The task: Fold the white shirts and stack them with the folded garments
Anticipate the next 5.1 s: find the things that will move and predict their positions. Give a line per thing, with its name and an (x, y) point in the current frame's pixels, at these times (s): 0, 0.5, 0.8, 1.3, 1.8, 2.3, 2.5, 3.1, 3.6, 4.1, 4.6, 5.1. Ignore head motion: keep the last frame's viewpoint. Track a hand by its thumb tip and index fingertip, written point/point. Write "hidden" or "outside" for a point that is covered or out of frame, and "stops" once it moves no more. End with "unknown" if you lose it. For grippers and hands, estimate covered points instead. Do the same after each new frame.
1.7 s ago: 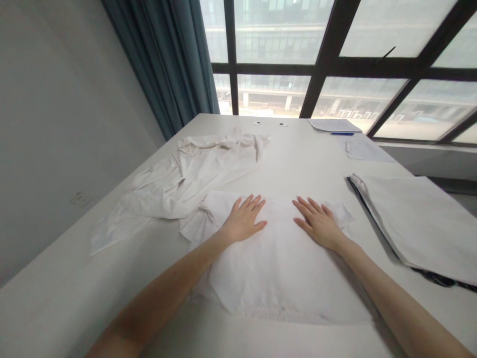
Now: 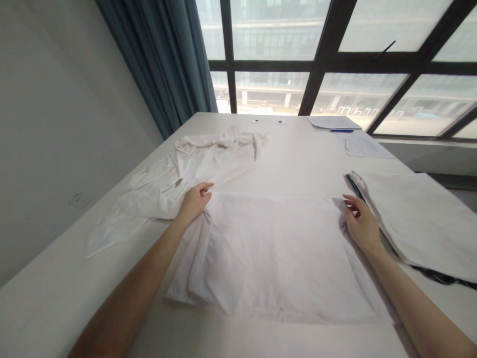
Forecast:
left hand: (210, 194)/(213, 184) (211, 199)/(216, 189) (213, 199)/(217, 189) (212, 209)/(219, 187) (214, 204)/(217, 187) (208, 205)/(215, 189) (221, 200)/(225, 187) (266, 219)/(269, 201) (237, 212)/(239, 195) (232, 207)/(234, 194) stops
right hand: (346, 209)/(342, 196) (346, 210)/(342, 195) (345, 207)/(342, 195) (346, 210)/(342, 195) (342, 208)/(346, 190) (345, 208)/(348, 189) (335, 204)/(338, 185) (284, 215)/(277, 201) (319, 215)/(316, 200) (331, 211)/(331, 201) (329, 209)/(329, 198) (279, 217)/(273, 203)

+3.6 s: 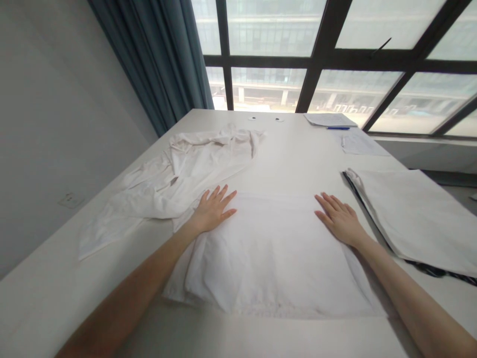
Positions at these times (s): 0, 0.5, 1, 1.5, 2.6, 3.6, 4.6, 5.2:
left hand: (235, 210)/(236, 193) (230, 206)/(231, 192) (229, 205)/(231, 192) (229, 206)/(231, 192) (263, 205)/(269, 194) (267, 212)/(270, 195) (260, 260)/(266, 235) (231, 289)/(245, 257)
right hand: (316, 211)/(314, 197) (328, 208)/(327, 198) (326, 206)/(326, 195) (276, 215)/(271, 200) (275, 241)/(264, 223) (252, 317)/(229, 295) (288, 212)/(283, 199) (312, 206)/(310, 195)

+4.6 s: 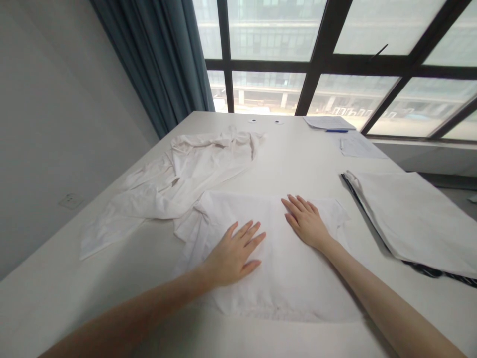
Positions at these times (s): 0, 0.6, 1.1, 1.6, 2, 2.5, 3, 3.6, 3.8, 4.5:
white shirt, partly folded: (272, 254) (272, 254) (272, 254) (283, 254) (309, 268) (274, 275) (289, 269) (292, 261) (286, 222) (283, 217)
left hand: (259, 260)/(266, 236) (231, 289)/(244, 257) (211, 255)/(217, 230) (216, 264)/(222, 237) (231, 253)/(241, 249) (233, 197)/(231, 211) (240, 216)/(230, 235) (235, 218)/(226, 225) (233, 221)/(220, 229) (238, 234)/(242, 216)
right hand: (287, 214)/(283, 201) (311, 208)/(309, 197) (338, 205)/(343, 198) unknown

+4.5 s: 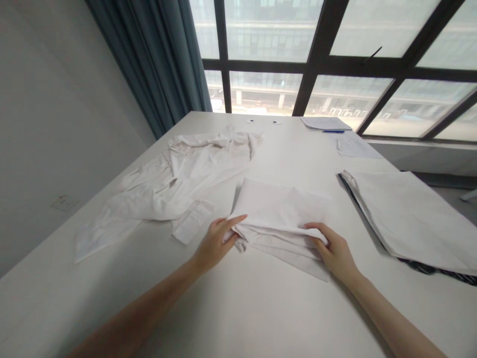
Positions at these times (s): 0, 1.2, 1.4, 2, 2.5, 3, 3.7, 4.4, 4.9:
left hand: (237, 234)/(241, 216) (228, 225)/(229, 224) (229, 233)/(235, 229) (233, 232)/(238, 225) (233, 230)/(241, 229) (235, 233)/(244, 223) (236, 234)/(249, 227) (244, 255)/(252, 254) (244, 253)/(245, 254)
right hand: (315, 239)/(305, 229) (306, 263)/(303, 262) (303, 250)/(309, 261) (278, 278)/(264, 255) (259, 272)/(256, 257) (256, 257)/(256, 252) (259, 258)/(260, 258) (267, 245)/(268, 245) (263, 258)/(261, 248)

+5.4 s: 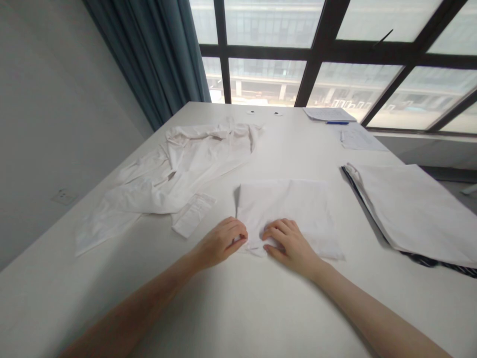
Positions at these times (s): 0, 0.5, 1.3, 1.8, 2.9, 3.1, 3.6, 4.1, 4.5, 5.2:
left hand: (246, 242)/(246, 242) (239, 237)/(245, 237) (242, 244)/(250, 244) (242, 250)/(250, 250) (253, 250)/(257, 247) (253, 249)/(255, 246) (252, 248)/(263, 246) (247, 241)/(260, 238) (236, 203)/(242, 193) (246, 188)/(250, 177)
right hand: (265, 246)/(264, 241) (263, 251)/(252, 244) (268, 247)/(263, 250) (279, 247)/(278, 245) (333, 243)/(334, 232) (330, 243)/(328, 234) (334, 239)/(335, 229) (338, 234)/(336, 226) (328, 215)/(330, 207) (324, 204)/(323, 191)

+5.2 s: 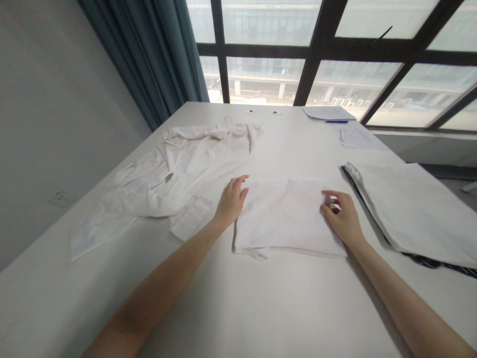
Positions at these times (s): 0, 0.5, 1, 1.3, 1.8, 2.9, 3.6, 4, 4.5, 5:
white shirt, partly folded: (285, 216) (286, 215) (285, 217) (284, 236) stops
left hand: (245, 189)/(249, 178) (274, 225)/(279, 209) (278, 250)/(276, 210) (276, 269)/(277, 231) (230, 209)/(245, 196) (247, 197)/(244, 194) (242, 193)/(243, 195) (231, 199)/(239, 196) (228, 197)/(237, 196) (238, 200)/(249, 192)
right hand: (324, 204)/(324, 192) (290, 230)/(279, 212) (303, 244)/(297, 216) (310, 244)/(301, 234) (247, 254)/(235, 245) (242, 261)/(227, 244) (267, 216)/(258, 201) (267, 216)/(258, 201) (261, 225)/(251, 208) (261, 225)/(250, 211)

